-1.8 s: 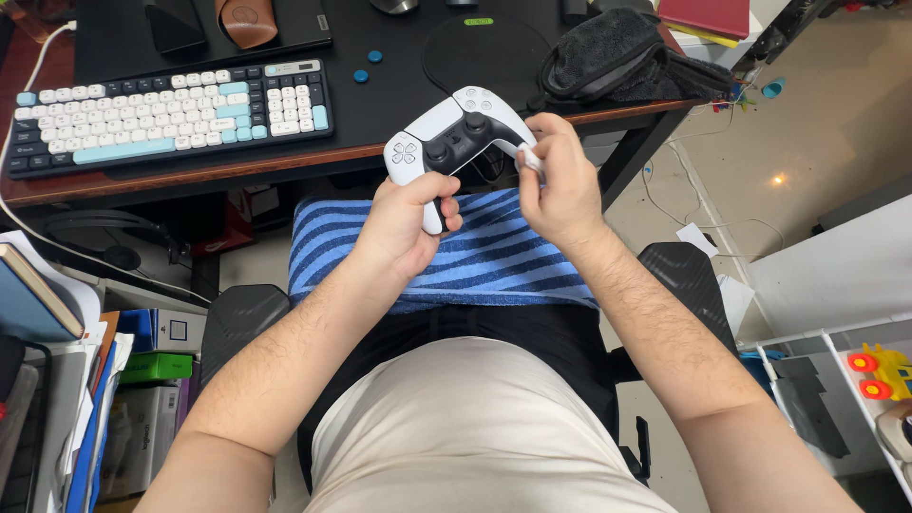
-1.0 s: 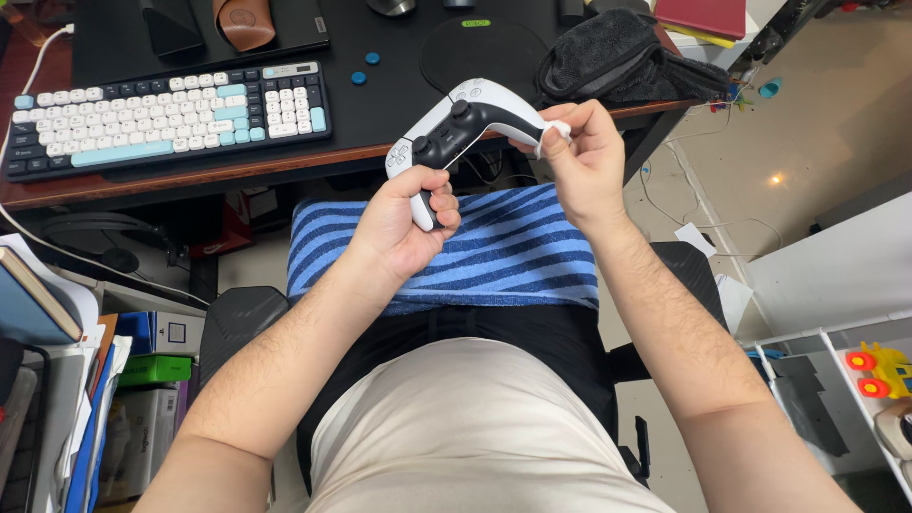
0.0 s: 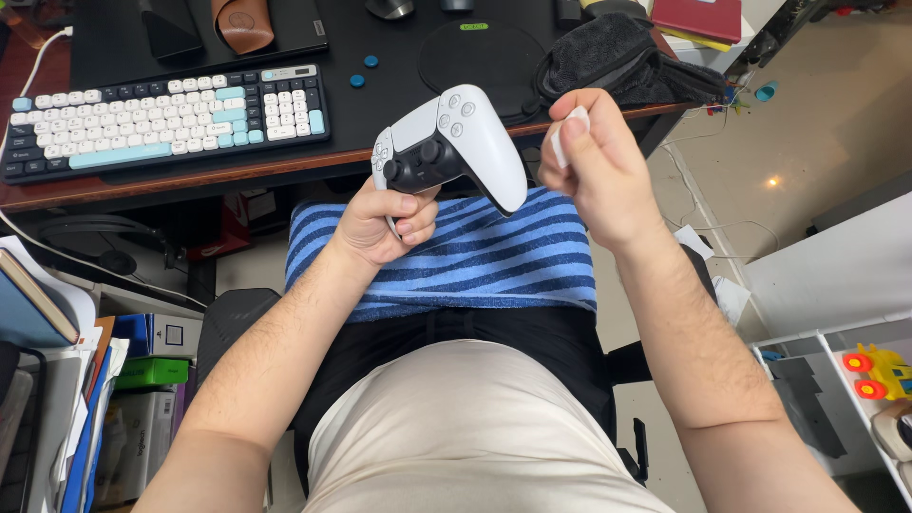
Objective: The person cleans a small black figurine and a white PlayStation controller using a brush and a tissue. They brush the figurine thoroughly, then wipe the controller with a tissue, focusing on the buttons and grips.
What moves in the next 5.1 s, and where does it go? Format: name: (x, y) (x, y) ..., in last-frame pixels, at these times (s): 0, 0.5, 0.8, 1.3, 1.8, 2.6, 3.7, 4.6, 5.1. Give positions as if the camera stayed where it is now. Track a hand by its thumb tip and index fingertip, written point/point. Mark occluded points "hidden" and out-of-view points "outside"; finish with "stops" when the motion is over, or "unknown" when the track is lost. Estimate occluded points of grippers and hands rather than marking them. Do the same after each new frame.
white PlayStation controller: (439, 148) (484, 150) (493, 185) (469, 257) (392, 176) (375, 173) (390, 174) (393, 176) (389, 182)
small white tissue: (569, 131) (564, 125) (535, 150) (495, 184) (495, 162) (406, 192) (457, 171) (446, 190) (449, 192)
left hand: (410, 203)/(425, 179) (466, 200)/(465, 165) (415, 139)/(506, 191) (458, 210)/(514, 239) (355, 133)/(390, 138) (346, 144)/(370, 140) (350, 146)/(370, 141) (356, 150)/(383, 146) (350, 155)/(375, 151)
right hand: (573, 117)/(557, 120) (579, 111)/(555, 128) (554, 126)/(530, 150) (499, 173)/(490, 190) (492, 157)/(498, 154) (402, 189)/(407, 183) (462, 165)/(472, 175) (438, 186)/(449, 189) (435, 184)/(448, 187)

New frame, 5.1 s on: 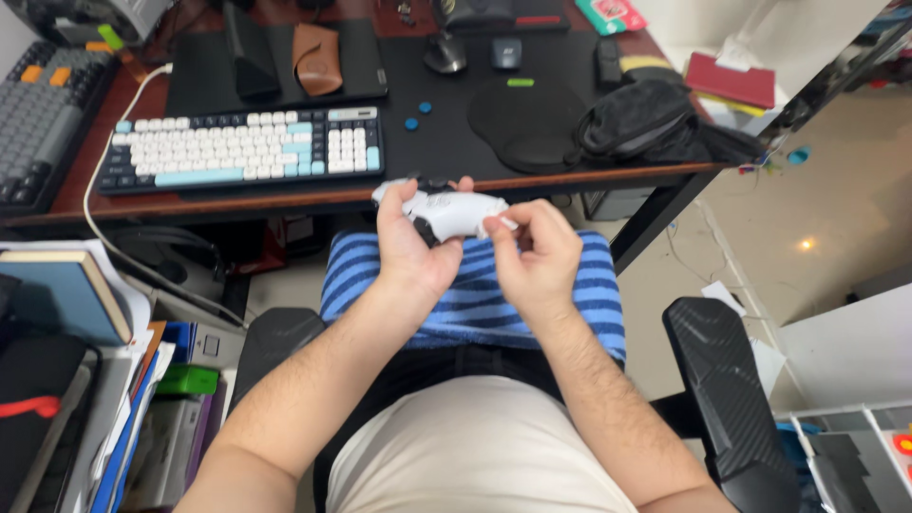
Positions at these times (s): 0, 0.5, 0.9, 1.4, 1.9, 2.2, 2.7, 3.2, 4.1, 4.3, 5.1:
white PlayStation controller: (442, 211) (448, 208) (448, 210) (449, 212) (448, 211) (445, 213) (447, 216) (447, 213) (450, 212) (451, 211) (462, 210)
small white tissue: (500, 224) (498, 226) (512, 222) (509, 221) (513, 217) (508, 220) (481, 226) (512, 215) (514, 223) (522, 216) (533, 199)
left hand: (410, 184)/(432, 182) (413, 178)/(434, 178) (416, 180)/(430, 181) (418, 180)/(436, 180) (416, 180)/(430, 180) (414, 185)/(428, 185) (425, 188)/(447, 187) (419, 185)/(433, 183) (419, 182)/(435, 184) (422, 181)/(439, 181) (436, 180)/(477, 183)
right hand: (488, 215)/(500, 219) (491, 224)/(505, 229) (498, 219)/(509, 226) (503, 219)/(514, 226) (500, 214)/(512, 224) (494, 216)/(505, 225) (469, 219)/(484, 224) (509, 214)/(517, 220) (508, 221)/(517, 226) (517, 216)/(525, 218) (545, 198)/(537, 198)

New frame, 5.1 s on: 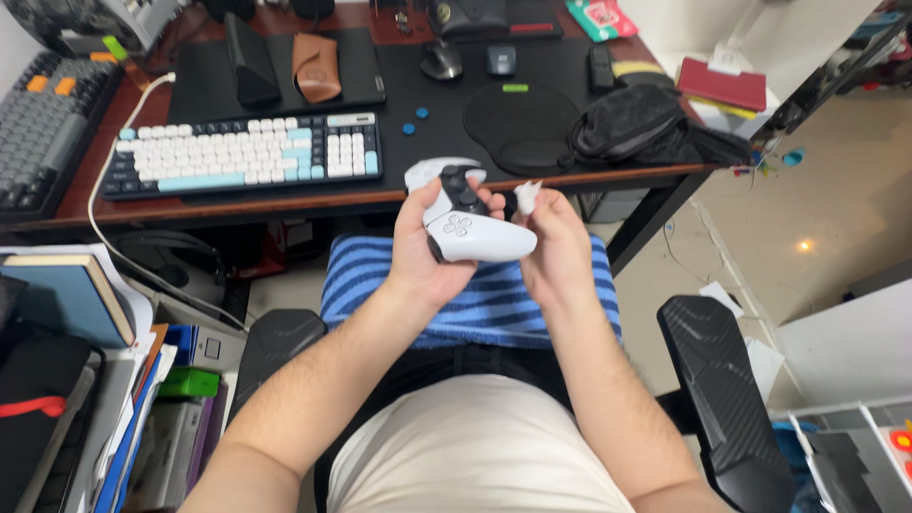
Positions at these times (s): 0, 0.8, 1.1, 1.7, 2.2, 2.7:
white PlayStation controller: (456, 208) (446, 191) (452, 193) (464, 198) (484, 207) (486, 215)
small white tissue: (526, 197) (511, 224) (516, 223) (528, 204) (572, 205) (584, 201)
left hand: (430, 179)/(470, 181) (426, 164)/(466, 164) (433, 164)/(473, 164) (439, 168)/(485, 171) (480, 183)/(496, 178) (480, 199)/(492, 203)
right hand: (538, 196)/(530, 195) (505, 222)/(508, 227) (505, 223)/(508, 227) (530, 209)/(507, 201) (576, 200)/(561, 196) (601, 203)/(591, 196)

